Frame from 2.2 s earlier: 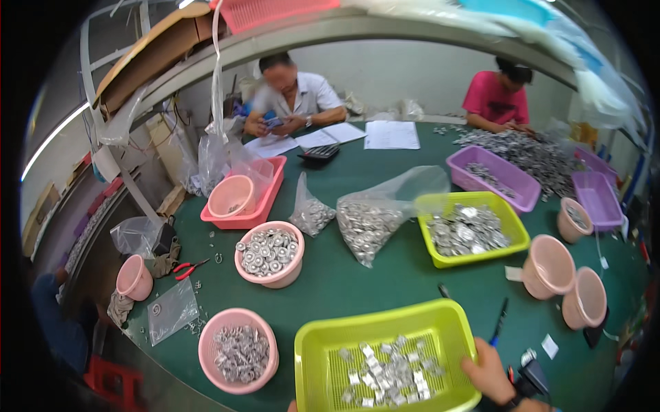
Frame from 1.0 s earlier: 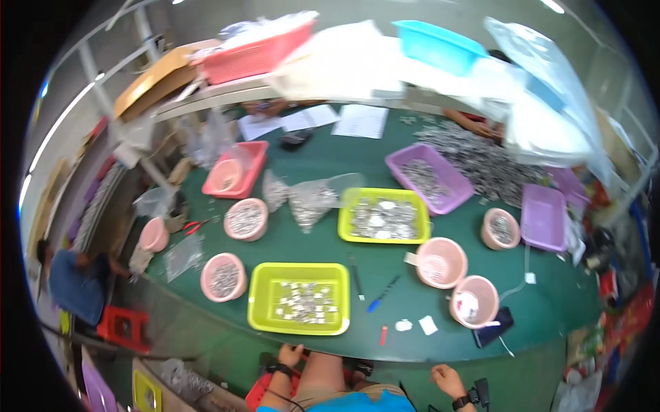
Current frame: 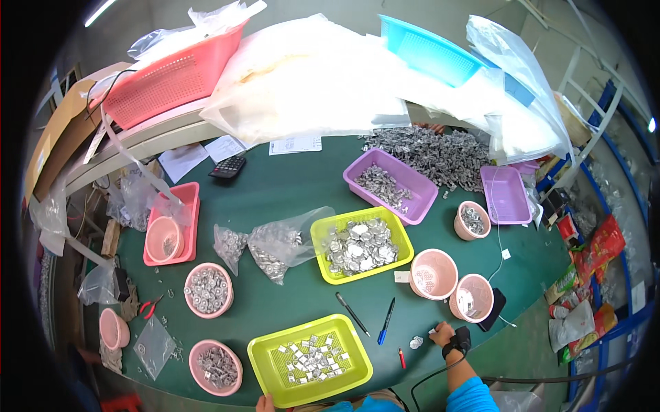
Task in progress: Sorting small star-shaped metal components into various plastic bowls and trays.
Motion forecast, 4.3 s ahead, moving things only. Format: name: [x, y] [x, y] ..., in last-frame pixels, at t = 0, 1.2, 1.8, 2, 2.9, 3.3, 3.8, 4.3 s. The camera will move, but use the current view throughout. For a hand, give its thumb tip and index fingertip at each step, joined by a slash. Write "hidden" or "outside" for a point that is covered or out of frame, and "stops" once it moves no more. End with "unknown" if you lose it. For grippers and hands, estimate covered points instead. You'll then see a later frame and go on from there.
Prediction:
yellow-green tray with a sticker: [309, 360] [309, 360] [317, 355] [329, 351] [331, 346] [322, 351] [314, 353] [311, 353]
small white paper label: [433, 331] [218, 385] [223, 380] [193, 364] stops
left hand: [268, 395]/[276, 397] [231, 381]/[236, 388] [217, 383]/[222, 379] [195, 376]/[196, 371] [295, 377]/[287, 370] [281, 373]/[275, 372] [275, 375]/[267, 375] [272, 375]/[266, 376]
right hand: [428, 336]/[437, 328] [357, 358]/[354, 348] [375, 360]/[373, 358] [387, 355]/[386, 353] [381, 348]/[389, 335] [371, 360]/[378, 350] [360, 362]/[370, 350] [358, 361]/[368, 353]

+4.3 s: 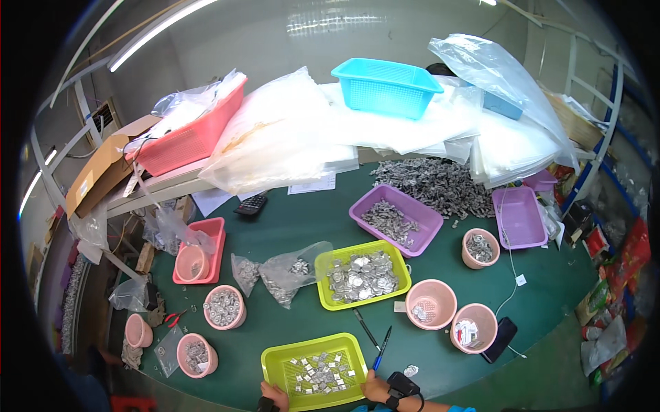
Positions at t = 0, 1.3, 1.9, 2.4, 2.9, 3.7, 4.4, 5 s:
yellow-green tray with a sticker: [315, 372] [317, 373] [334, 355] stops
small white paper label: [399, 306] [403, 322] [391, 373] [328, 402] [288, 349] [254, 288] stops
small plastic bag of metal parts: [244, 273] [244, 273] [244, 273] [244, 273] [244, 272] [245, 278] [260, 283] [255, 279]
left hand: [275, 387]/[269, 387] [277, 386]/[269, 385] [292, 380]/[277, 377] [328, 393]/[329, 393] [246, 282]/[239, 284] [252, 294]/[256, 302] [247, 357]/[250, 360] [282, 367]/[284, 360]
right hand: [358, 383]/[370, 377] [402, 331]/[408, 320] [394, 374]/[391, 374] [338, 402]/[340, 402] [339, 379]/[341, 379] [265, 286]/[269, 289] [284, 297]/[282, 293] [391, 387]/[396, 377]

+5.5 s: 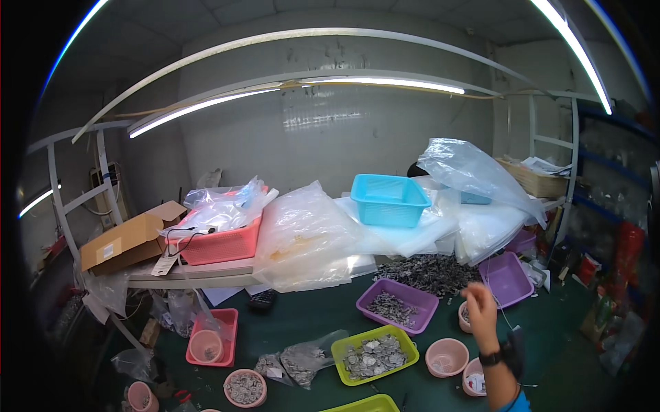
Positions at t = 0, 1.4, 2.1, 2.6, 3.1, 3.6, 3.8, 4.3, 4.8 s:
yellow-green tray with a sticker: [363, 406] [363, 406] [363, 406] [363, 406] [363, 406] [363, 406] [363, 406] outside [379, 389]
clear zip bag: hidden hidden [233, 196] [210, 199] outside outside outside outside outside
right hand: [470, 295]/[469, 287] [241, 199]/[237, 189] [236, 204]/[245, 197] [245, 233]/[240, 229] outside outside outside outside [431, 402]/[428, 377]

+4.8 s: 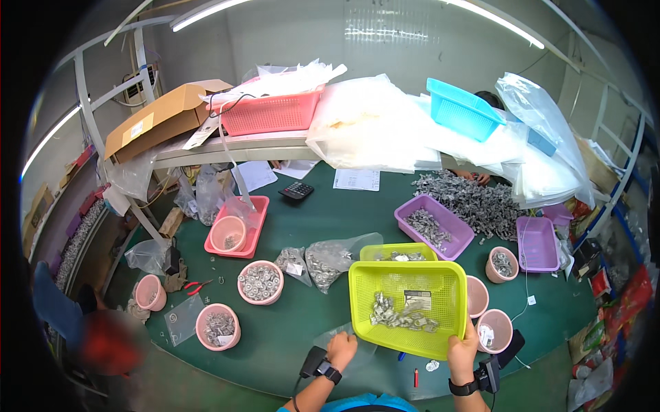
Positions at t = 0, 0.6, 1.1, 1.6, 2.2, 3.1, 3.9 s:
yellow-green tray with a sticker: [407, 307] [386, 317] [369, 320] [353, 329] [345, 330] [364, 333] [364, 333]
clear zip bag: [345, 343] [338, 345] [333, 347] [329, 350] [329, 358] [315, 359] [285, 354]
left hand: [351, 335]/[346, 342] [343, 332]/[351, 327] [337, 336]/[347, 329] [325, 340]/[336, 340] [312, 345]/[323, 341] [295, 364]/[296, 371] [310, 370]/[302, 351]
right hand: [453, 337]/[459, 307] [433, 339]/[424, 314] [411, 345]/[395, 326] [396, 360]/[373, 344] [397, 366]/[374, 354] [338, 365]/[346, 361] [302, 366]/[303, 370]

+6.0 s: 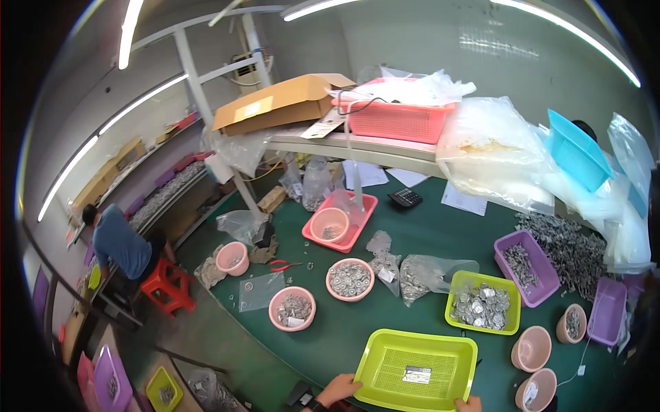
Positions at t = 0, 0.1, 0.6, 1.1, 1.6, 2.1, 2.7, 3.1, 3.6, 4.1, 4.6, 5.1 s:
yellow-green tray with a sticker: [417, 371] [418, 377] [376, 376] [436, 375] [408, 374] [504, 377] outside outside hidden hidden hidden hidden
left hand: [362, 382]/[361, 381] [365, 391]/[362, 387] [325, 406]/[327, 398] [372, 381]/[370, 377] outside/[385, 411] outside outside outside outside outside outside unknown
right hand: [459, 398]/[455, 402] [464, 397]/[460, 402] [422, 392]/[422, 383] [456, 408]/[452, 404] outside outside outside outside outside outside [355, 399]/[358, 399] [358, 404]/[360, 403]

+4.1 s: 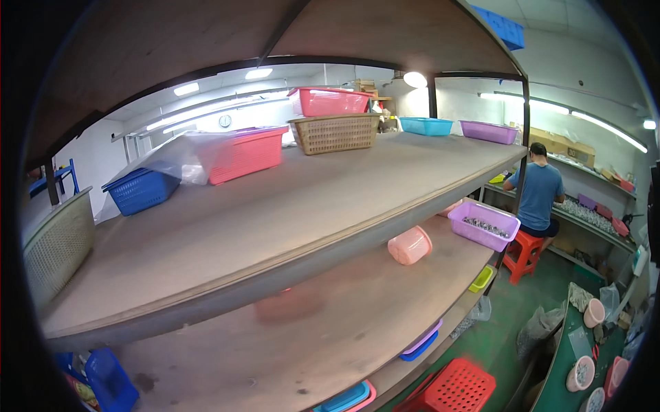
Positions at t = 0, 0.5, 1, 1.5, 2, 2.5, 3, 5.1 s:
pink tray of star-shaped metal parts: hidden hidden hidden hidden hidden [423, 331] [449, 346] outside
left hand: outside outside [304, 254]/[304, 251] [317, 228]/[316, 227] [327, 256]/[325, 250] [379, 374]/[378, 359] [401, 336]/[408, 333] [336, 244]/[340, 251]
right hand: outside outside outside outside outside [479, 376]/[472, 374] [434, 380]/[436, 373] outside

